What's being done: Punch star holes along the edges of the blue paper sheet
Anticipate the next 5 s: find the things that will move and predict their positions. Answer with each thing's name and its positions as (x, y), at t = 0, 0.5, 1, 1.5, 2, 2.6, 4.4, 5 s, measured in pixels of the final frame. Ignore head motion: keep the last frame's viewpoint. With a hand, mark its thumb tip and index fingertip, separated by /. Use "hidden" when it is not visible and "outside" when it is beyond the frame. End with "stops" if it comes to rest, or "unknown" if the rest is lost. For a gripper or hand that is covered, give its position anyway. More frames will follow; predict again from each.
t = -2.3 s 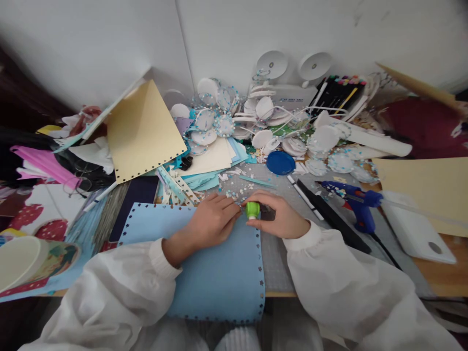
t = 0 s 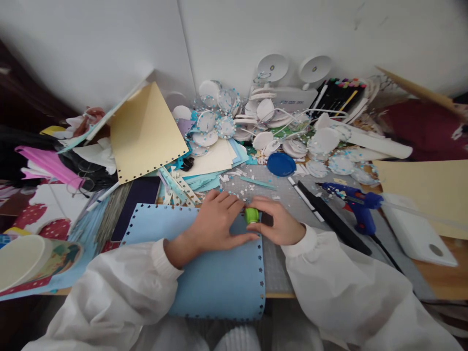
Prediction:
blue paper sheet: (205, 264) (205, 263) (206, 264) (206, 265) (206, 266) (207, 270) outside (256, 280)
small green hole punch: (252, 215) (251, 217) (251, 212) (264, 191) (265, 190) (258, 190) stops
left hand: (256, 233)/(245, 212) (258, 231)/(245, 218) (259, 233)/(245, 212) (248, 221)/(247, 219) (248, 220)/(252, 218) (244, 217)/(248, 219) outside (202, 247)/(198, 226)
right hand: (245, 224)/(248, 218) (246, 223)/(248, 219) (245, 223)/(247, 214) (271, 188)/(254, 191) (267, 191)/(255, 189) (252, 197)/(253, 184) (246, 214)/(237, 207) (281, 242)/(279, 245)

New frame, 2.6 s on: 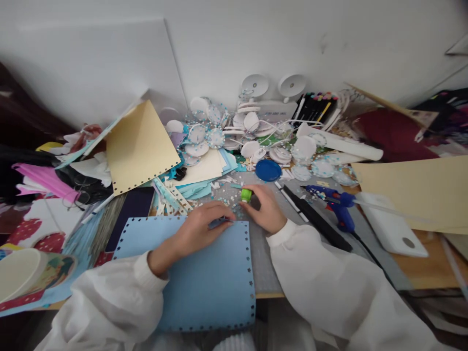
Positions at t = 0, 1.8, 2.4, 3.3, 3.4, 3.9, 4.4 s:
blue paper sheet: (197, 273) outside (242, 279) (240, 265) (238, 263) (237, 262) (239, 265)
left hand: (232, 221)/(236, 222) outside (193, 250)/(189, 232) (217, 227)/(224, 229) (216, 227)/(224, 228) (221, 234)/(222, 234) (220, 241)/(220, 241)
right hand: (241, 202)/(241, 190) (232, 218)/(225, 212) (264, 242)/(264, 245) (241, 226)/(233, 228) (241, 226)/(233, 228) (238, 229)/(234, 234) (237, 230)/(239, 237)

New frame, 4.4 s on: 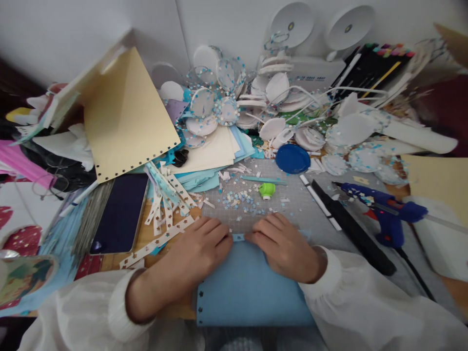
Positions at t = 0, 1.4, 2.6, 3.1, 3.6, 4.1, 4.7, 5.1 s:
blue paper sheet: (252, 283) (252, 291) (258, 291) (252, 295) (245, 292) (240, 294) (232, 292) (231, 294)
black utility knife: (352, 229) (352, 229) (352, 229) (352, 229) (352, 229) (350, 222) (361, 259) (325, 299)
left hand: (229, 249)/(227, 247) (204, 258)/(213, 243) (247, 271)/(228, 237) (236, 263)/(225, 232) (237, 261)/(230, 229) (241, 277)/(235, 239) (239, 274)/(245, 240) (238, 274)/(246, 240)
right hand: (250, 237)/(251, 243) (258, 241)/(247, 246) (287, 264)/(271, 241) (285, 284)/(279, 256) (281, 292)/(278, 265) (352, 263)/(349, 237) (376, 284)/(360, 248) (358, 322)/(325, 296)

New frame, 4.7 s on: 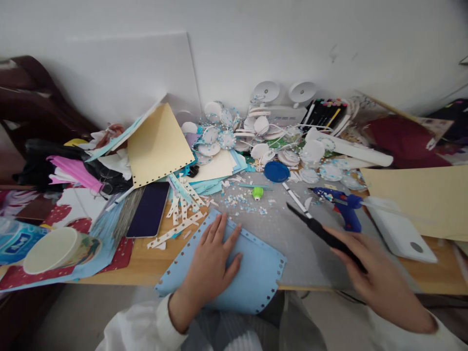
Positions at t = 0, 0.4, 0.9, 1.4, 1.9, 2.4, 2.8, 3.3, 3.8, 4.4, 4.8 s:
blue paper sheet: (233, 265) (231, 267) (231, 267) (231, 267) (231, 267) (231, 266) (231, 267) (231, 267) (242, 281) stops
black utility knife: (325, 236) (304, 270) (309, 265) (313, 263) (312, 260) (301, 254) (295, 248) (279, 239) (292, 255) (283, 249) (268, 238)
right hand: (336, 252)/(323, 227) (329, 285)/(303, 266) (333, 280)/(310, 260) (332, 275)/(311, 257) (329, 269)/(309, 255) (322, 261)/(301, 249) (315, 256)/(294, 244) (298, 241)/(275, 234) (313, 264)/(290, 251) (306, 255)/(281, 245) (288, 247)/(262, 236)

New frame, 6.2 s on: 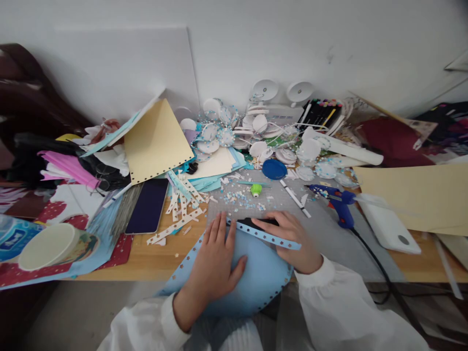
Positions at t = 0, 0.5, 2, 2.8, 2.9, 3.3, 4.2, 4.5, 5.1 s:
blue paper sheet: (238, 275) (238, 275) (237, 273) (224, 270) (221, 268) (220, 269) (251, 288) (253, 273) (247, 248)
black utility knife: (256, 223) (256, 229) (251, 218) (307, 203) stops
punched blue paper strip: (265, 236) (265, 236) (265, 236) (193, 225) (146, 220) (164, 181) (178, 189) stops
left hand: (246, 258)/(238, 222) (240, 258)/(232, 217) (238, 256)/(233, 218) (205, 222)/(210, 221) (193, 212)/(197, 213) (178, 197)/(171, 215) (235, 264)/(223, 277) (239, 239)/(227, 253) (233, 222)/(215, 230)
right hand: (268, 231)/(252, 220) (276, 236)/(252, 226) (273, 227)/(252, 216) (257, 261)/(248, 239) (254, 263)/(244, 241) (258, 262)/(244, 241) (285, 214)/(279, 199) (254, 195)/(252, 184) (257, 180)/(246, 192)

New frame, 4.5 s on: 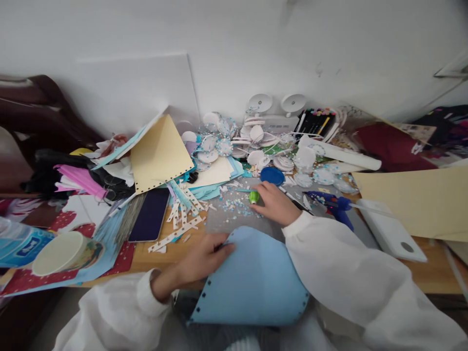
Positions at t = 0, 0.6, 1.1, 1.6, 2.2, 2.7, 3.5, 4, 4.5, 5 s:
blue paper sheet: (250, 280) (244, 256) (242, 254) (242, 257) (243, 256) (242, 254) (237, 251) (239, 255) (239, 255) (237, 251)
small green hole punch: (254, 197) (249, 196) (241, 206) (237, 218) (236, 217) (237, 218) (250, 192) (243, 204) (238, 212) (237, 212)
left hand: (236, 246)/(224, 260) (231, 229)/(214, 237) (230, 223)/(235, 222) (238, 226)/(236, 222) (238, 226)/(236, 222) (237, 223)/(236, 219) (233, 218)/(232, 207) (233, 220)/(231, 221) (233, 220)/(230, 216) (234, 222)/(228, 212)
right hand: (253, 202)/(250, 191) (253, 188)/(243, 199) (237, 215)/(240, 202) (234, 226)/(236, 218) (240, 214)/(241, 220) (248, 204)/(242, 201) (255, 193)/(252, 187) (242, 210)/(238, 198) (235, 222)/(231, 205) (237, 220)/(231, 207)

